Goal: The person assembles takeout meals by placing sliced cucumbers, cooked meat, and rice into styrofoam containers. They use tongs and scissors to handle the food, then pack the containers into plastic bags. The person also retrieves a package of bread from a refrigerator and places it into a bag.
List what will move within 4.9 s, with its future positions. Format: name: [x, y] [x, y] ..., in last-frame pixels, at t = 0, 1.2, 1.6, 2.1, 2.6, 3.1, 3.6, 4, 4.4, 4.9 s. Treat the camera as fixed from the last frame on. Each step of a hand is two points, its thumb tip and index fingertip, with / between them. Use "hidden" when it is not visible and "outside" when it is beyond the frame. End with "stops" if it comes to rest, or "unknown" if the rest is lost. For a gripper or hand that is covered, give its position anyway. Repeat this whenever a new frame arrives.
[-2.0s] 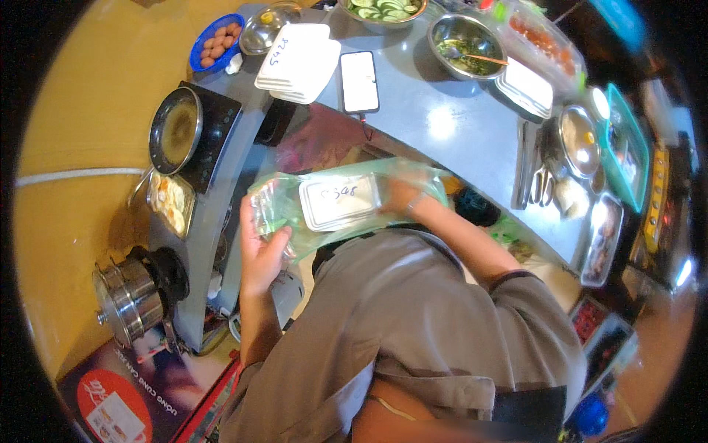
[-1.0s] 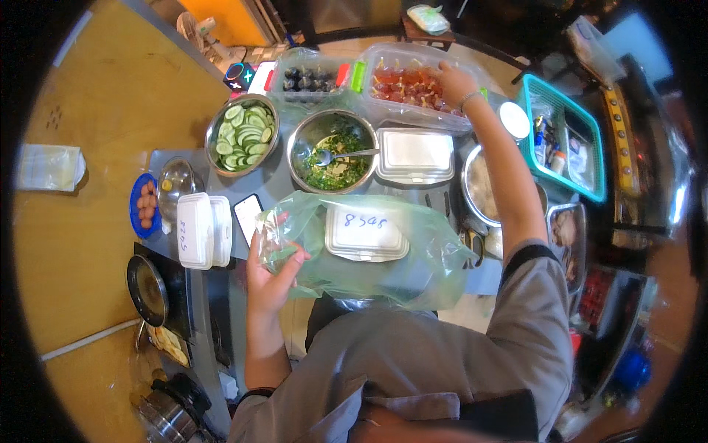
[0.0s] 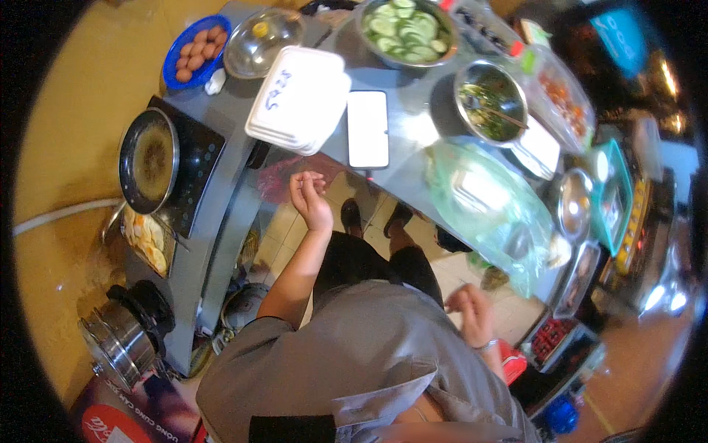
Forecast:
left hand: [312, 177]/[316, 175] [335, 225]/[317, 207] [367, 297]/[367, 280] [455, 333]/[457, 325] [378, 412]/[378, 406] [361, 442]/[362, 439] [326, 442]/[326, 440] outside outside [249, 440]/[250, 439]
right hand: [456, 301]/[453, 306] [437, 331]/[438, 328] [409, 375]/[406, 373] [336, 386]/[334, 383] [342, 365]/[345, 359] [286, 426]/[285, 422] outside/[252, 442] outside outside outside

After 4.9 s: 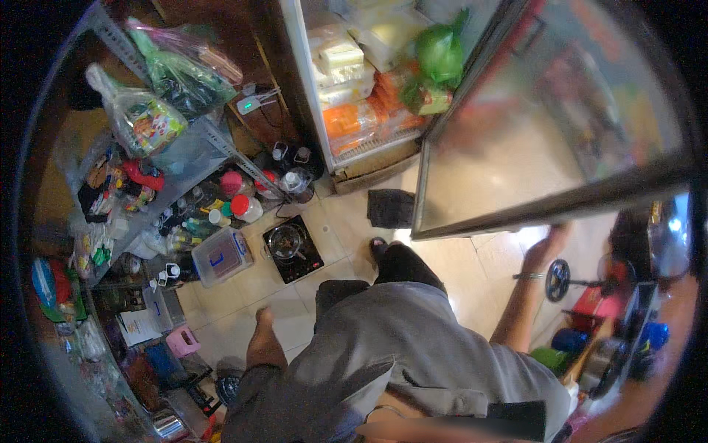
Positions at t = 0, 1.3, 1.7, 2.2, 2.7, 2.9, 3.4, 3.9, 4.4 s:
grey-framed glass refrigerator door: [542, 133] [521, 101] stops
pack of orange utensil packets: [387, 94] [401, 70] [401, 71] [394, 78] [395, 81] [402, 78] [416, 53] [427, 31] [442, 70]
left hand: [272, 302]/[271, 307] [388, 99]/[393, 99] [392, 88]/[397, 90] [370, 84]/[373, 88] [392, 72]/[390, 67] [409, 63]/[408, 60] [410, 62]/[409, 60] [409, 73]/[404, 76] [395, 9]/[393, 10]
right hand: [555, 226]/[562, 204] [403, 84]/[399, 86] [408, 87]/[406, 86] [401, 84]/[398, 89] [399, 85]/[400, 87] [399, 97]/[401, 99] [408, 109]/[410, 110] [437, 123]/[438, 122] [441, 176]/[453, 168]

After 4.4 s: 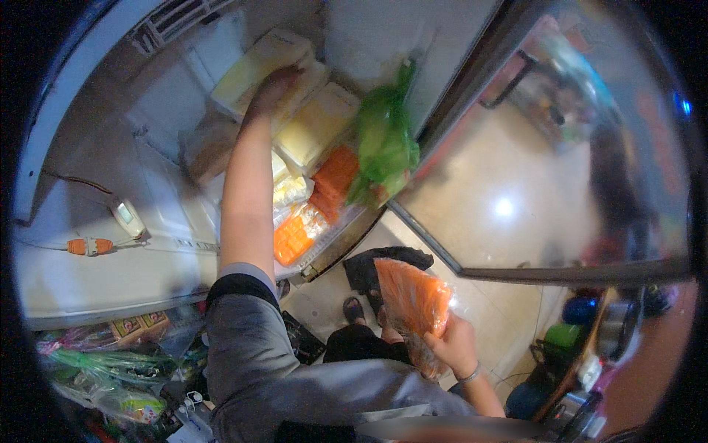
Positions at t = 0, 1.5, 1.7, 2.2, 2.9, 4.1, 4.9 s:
grey-framed glass refrigerator door: [537, 161] [594, 228] [555, 215] [394, 354] [454, 243] hidden hidden
pack of orange utensil packets: [415, 305] [378, 380] [375, 393] [367, 440] [545, 314] [595, 143] [592, 87]
left hand: [301, 73]/[299, 72] [386, 364]/[381, 358] [382, 396]/[381, 387] [347, 403]/[352, 389] [262, 270]/[278, 232] [592, 123]/[586, 131] [590, 77]/[590, 77]
right hand: [426, 334]/[436, 312] [593, 339]/[594, 296] [542, 351]/[552, 332] outside [565, 328]/[568, 312] [602, 153]/[600, 150] [595, 95]/[596, 97]

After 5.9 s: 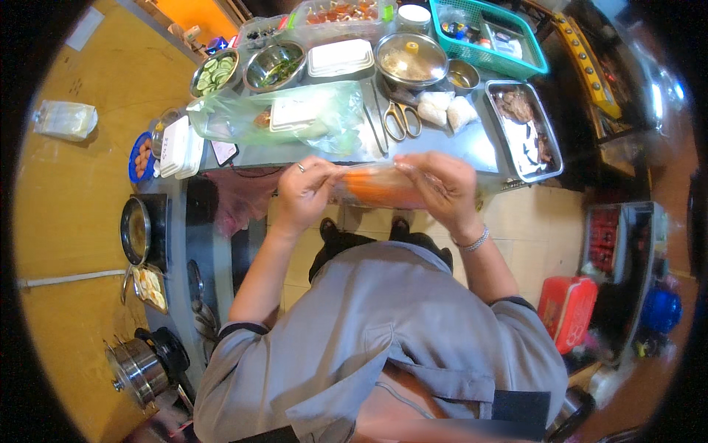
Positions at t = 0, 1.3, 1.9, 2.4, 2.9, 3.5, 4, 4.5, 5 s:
pack of orange utensil packets: [378, 186] [380, 129] [364, 111] [362, 114] [357, 113] [366, 107] [366, 107] [358, 107] [328, 144]
brass-handled scissors: [398, 114] [485, 133] [447, 86] [422, 78] [392, 74] [348, 75] [463, 155] [420, 137] [420, 137]
clear plastic strip: hidden hidden hidden hidden hidden hidden [260, 144] [280, 139] [146, 95]
left hand: [343, 173]/[338, 175] [363, 88]/[365, 87] [375, 59]/[370, 57] [379, 64]/[378, 61] [364, 56]/[363, 53] outside [231, 78]/[236, 77] [269, 99]/[273, 99] [131, 89]/[133, 88]
right hand: [408, 163]/[405, 156] [492, 161]/[492, 149] [463, 114]/[474, 94] [443, 99]/[453, 77] [413, 97]/[422, 63] [358, 91]/[377, 68] [461, 165]/[476, 168] [361, 109]/[355, 57] [375, 159]/[366, 125]

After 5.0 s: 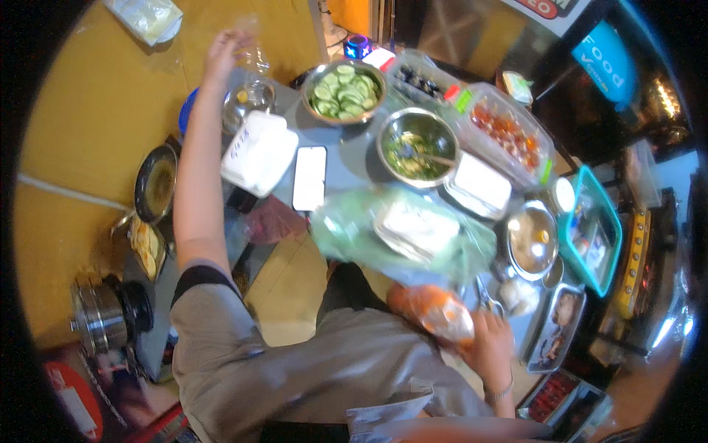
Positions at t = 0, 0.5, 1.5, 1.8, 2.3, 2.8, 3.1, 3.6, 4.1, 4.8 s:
pack of orange utensil packets: [434, 312] [381, 325] [251, 319] [267, 304] [301, 244] [296, 246] [263, 252] stops
clear plastic strip: [253, 55] [295, 77] hidden hidden hidden hidden hidden hidden hidden hidden
clear plastic wrapper: hidden hidden hidden hidden hidden hidden [309, 211] [330, 211] [310, 273] [353, 299]
pink plastic bag: [271, 221] [282, 228] [297, 238] [296, 213] [290, 259] [301, 258] [295, 252] [290, 237] [289, 245] [285, 231]
left hand: [239, 35]/[241, 33] [308, 49]/[309, 53] [269, 259]/[272, 246] [262, 289]/[260, 271] [264, 303]/[257, 278] [273, 300]/[265, 275] [271, 294]/[260, 269] [266, 280]/[258, 259] [259, 285]/[247, 263] [273, 264]/[266, 248]
right hand: [457, 345]/[472, 317] [394, 353]/[409, 337] [270, 318]/[263, 311] [275, 239]/[281, 234] [307, 243]/[305, 249] [281, 248]/[291, 252] [259, 247]/[269, 254] [237, 240]/[243, 245] [302, 289]/[291, 280] [360, 309]/[363, 297]

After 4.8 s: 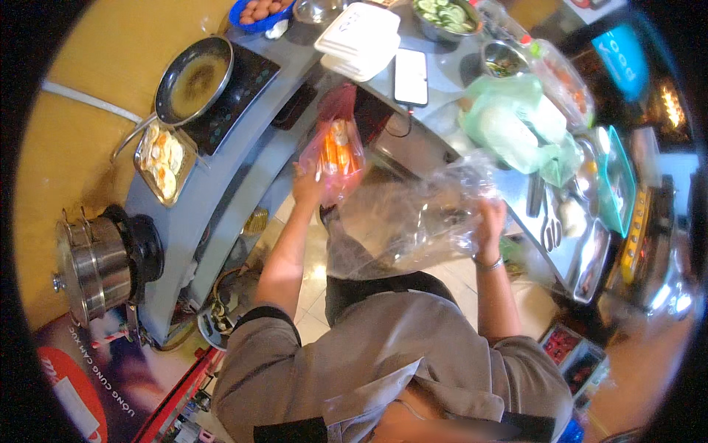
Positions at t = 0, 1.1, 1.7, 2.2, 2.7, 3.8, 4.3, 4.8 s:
clear plastic wrapper: [409, 221] outside hidden hidden hidden hidden hidden hidden
pink plastic bag: [332, 150] hidden [392, 83] [375, 135] [329, 149] [348, 156] [345, 142] [439, 109]
single orange utensil packet: hidden hidden hidden hidden [323, 158] [323, 166] [331, 159] [578, 197]
left hand: [325, 179]/[318, 161] outside outside [393, 153]/[389, 147] [333, 166]/[321, 159] [328, 172]/[317, 167] [334, 158]/[332, 157] [515, 125]/[490, 79]
right hand: [477, 201]/[478, 190] [429, 196]/[426, 188] [446, 240]/[445, 241] [465, 313]/[463, 316] [458, 309]/[456, 310] [364, 160]/[367, 162] [404, 212]/[406, 207] [568, 190]/[564, 179]

